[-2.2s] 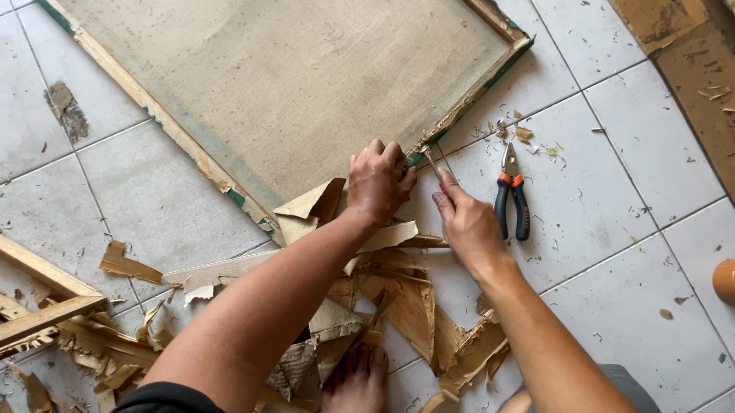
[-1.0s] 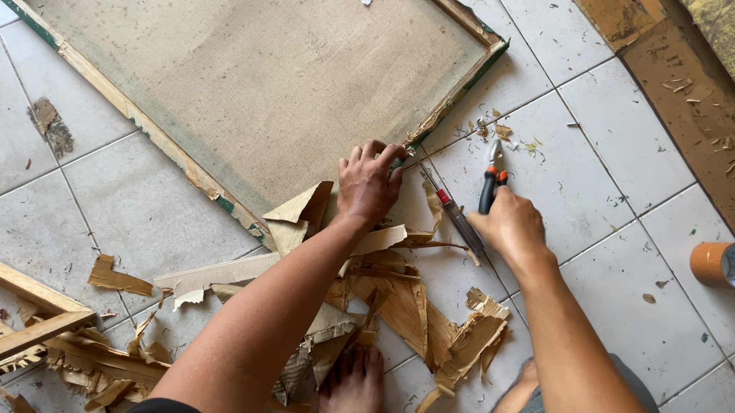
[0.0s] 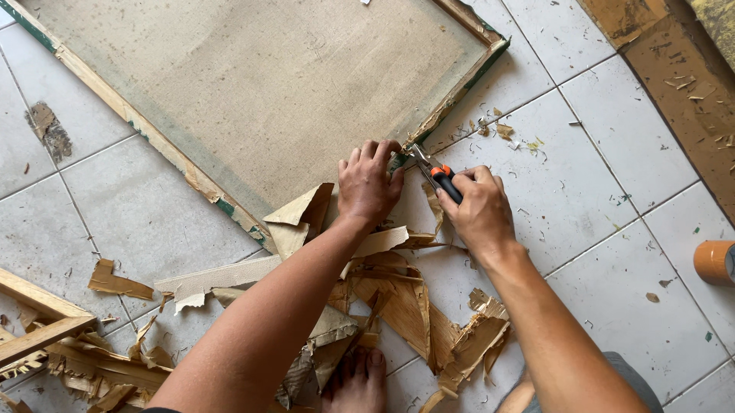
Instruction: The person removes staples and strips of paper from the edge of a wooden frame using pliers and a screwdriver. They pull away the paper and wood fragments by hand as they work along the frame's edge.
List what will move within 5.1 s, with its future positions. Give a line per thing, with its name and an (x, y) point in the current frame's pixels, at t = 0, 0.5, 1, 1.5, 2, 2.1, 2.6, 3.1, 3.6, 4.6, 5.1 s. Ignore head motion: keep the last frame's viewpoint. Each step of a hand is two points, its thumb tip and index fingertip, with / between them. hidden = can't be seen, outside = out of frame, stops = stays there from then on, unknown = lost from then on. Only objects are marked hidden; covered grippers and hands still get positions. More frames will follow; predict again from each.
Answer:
orange and black pliers: (443, 176) (451, 168) (466, 166) stops
red and gray screwdriver: (429, 252) (429, 252) (429, 252) (429, 252) (429, 252) (427, 252) (438, 179) (446, 177) (450, 177) (430, 179) (428, 174)
left hand: (400, 173)/(398, 151) (402, 172)/(398, 149) (408, 152)/(411, 143) (410, 143)/(411, 147) (399, 154)/(397, 148) (401, 176)/(395, 145) (408, 161)/(398, 136) (411, 149)/(409, 148) (408, 146)/(399, 144) (401, 171)/(393, 157) (400, 165)/(389, 155)
right hand: (441, 189)/(452, 194) (448, 174)/(453, 191) (458, 194)/(469, 184) (458, 192)/(467, 182) (419, 247)/(447, 247) (418, 250)/(437, 252) (433, 198)/(439, 173) (443, 194)/(448, 172) (450, 192)/(441, 163) (437, 209)/(422, 179) (436, 200)/(418, 171)

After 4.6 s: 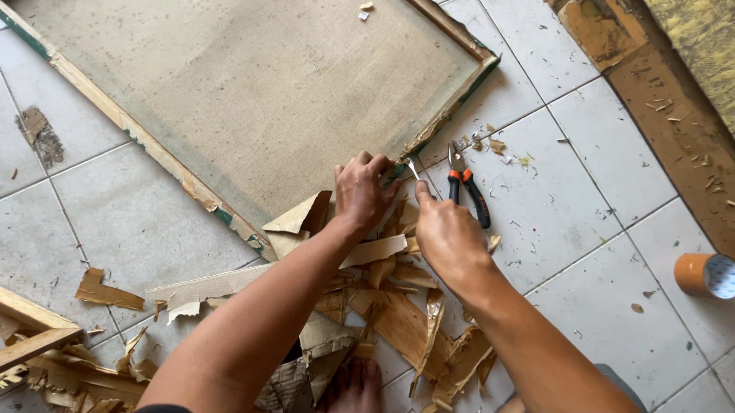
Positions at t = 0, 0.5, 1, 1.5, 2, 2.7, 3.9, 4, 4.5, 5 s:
red and gray screwdriver: (427, 194) (426, 190) (420, 192) (416, 197) (417, 193) (420, 203) (430, 190) (423, 196) (422, 192) (434, 208)
right hand: (434, 223)/(418, 194) (433, 214)/(414, 186) (415, 214)/(411, 181) (412, 207)/(411, 179) (413, 219)/(406, 183) (415, 206)/(416, 179) (421, 192)/(424, 205) (412, 188)/(406, 216) (411, 192)/(421, 201) (429, 207)/(432, 203)

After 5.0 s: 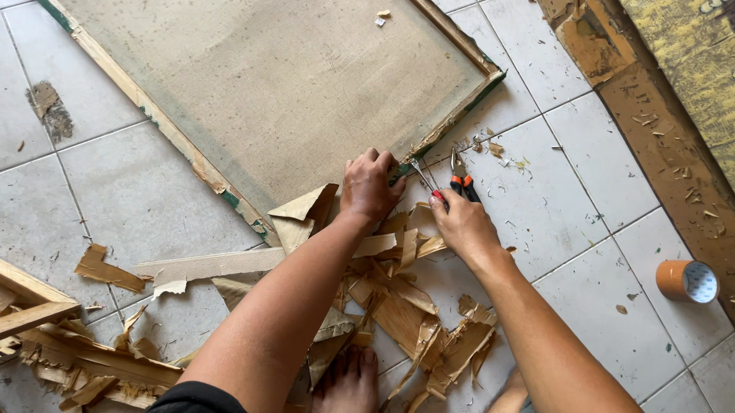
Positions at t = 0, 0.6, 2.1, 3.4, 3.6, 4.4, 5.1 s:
orange and black pliers: (463, 184) (463, 184) (443, 175) (441, 187) (444, 172) (446, 170) (444, 189)
red and gray screwdriver: (440, 198) (421, 196) (428, 221) stops
right hand: (433, 200)/(434, 199) (417, 195)/(409, 214) (440, 194)/(448, 193) (428, 177)/(440, 206) (444, 176)/(453, 201) (446, 188)/(457, 182) (428, 167)/(440, 197)

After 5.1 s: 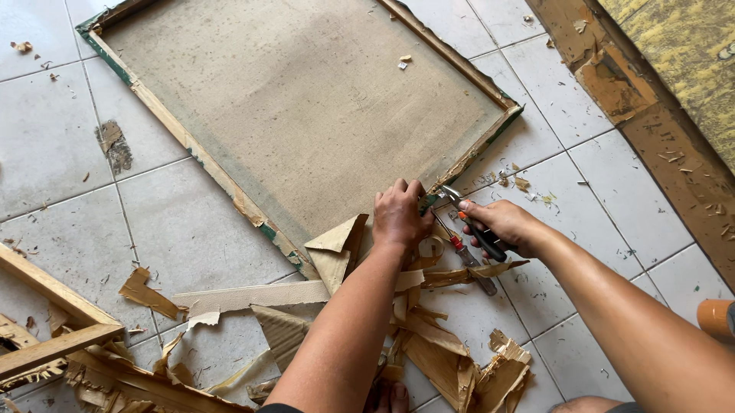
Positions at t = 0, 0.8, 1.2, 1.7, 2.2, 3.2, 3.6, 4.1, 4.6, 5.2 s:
orange and black pliers: (474, 224) (474, 206) (469, 211) (464, 229) (482, 260) (495, 271) stops
small paper fragment: hidden hidden hidden hidden hidden (438, 197) (444, 189) (441, 190) (455, 202) (408, 149)
right hand: (458, 203)/(471, 231) (473, 217)/(483, 218) (468, 220)/(482, 227) (464, 201)/(472, 235) (479, 246)/(489, 258) (439, 189)/(434, 184) (448, 186)/(445, 182) (444, 186)/(438, 183) (457, 204)/(461, 202) (470, 163)/(477, 173)

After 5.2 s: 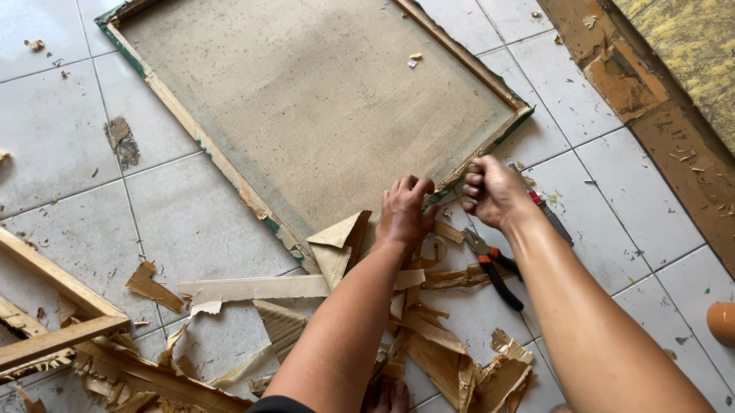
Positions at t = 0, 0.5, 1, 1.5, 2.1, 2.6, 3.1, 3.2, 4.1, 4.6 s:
orange and black pliers: (493, 262) (493, 262) (493, 262) (493, 262) (493, 262) (493, 262) (493, 262) (493, 262) (475, 202) (470, 198)
red and gray screwdriver: (546, 212) (542, 211) (475, 236) (467, 231) (446, 223) (435, 241) (496, 227) (515, 228) (542, 234) (542, 234)
small paper fragment: (412, 150) (363, 97) stops
right hand: (473, 161)/(480, 171) (530, 223)/(557, 194) (483, 237)/(479, 214) (473, 233)/(466, 216) (454, 227)/(450, 213) (441, 228)/(444, 215) (502, 207)/(489, 212) (512, 229)/(517, 215) (476, 215)/(484, 206) (468, 207)/(494, 205)

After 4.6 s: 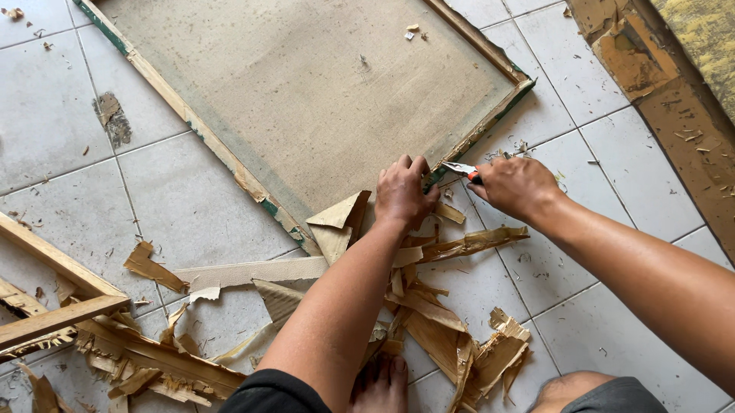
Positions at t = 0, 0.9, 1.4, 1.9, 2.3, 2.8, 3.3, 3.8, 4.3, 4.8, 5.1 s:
orange and black pliers: (474, 174) (477, 171) (476, 196) (501, 259) (484, 253) stops
red and gray screwdriver: (549, 211) (549, 211) (549, 211) (549, 211) (549, 211) hidden hidden hidden hidden (547, 201) (509, 208)
long cream paper strip: (265, 271) (265, 271) (265, 271) (275, 279) (233, 295) (223, 258) stops
folded cardboard corner: (339, 224) (339, 224) (339, 224) (344, 237) (290, 257) (317, 234) stops
left hand: (435, 188)/(424, 174) (436, 189)/(425, 174) (436, 189)/(425, 173) (421, 249)/(420, 209) (369, 269)/(369, 229) (408, 215)/(410, 194) (409, 212)/(410, 195) (411, 215)/(412, 194) (410, 214)/(411, 191) (424, 203)/(434, 157) (424, 201)/(437, 166)
right hand: (471, 185)/(497, 183) (474, 179)/(499, 176) (476, 171)/(484, 206) (494, 253)/(527, 263) (440, 184)/(430, 174) (452, 152)/(451, 150) (468, 158)/(460, 150) (455, 172)/(447, 164) (471, 166)/(471, 156) (535, 221)/(549, 193) (502, 213)/(502, 194)

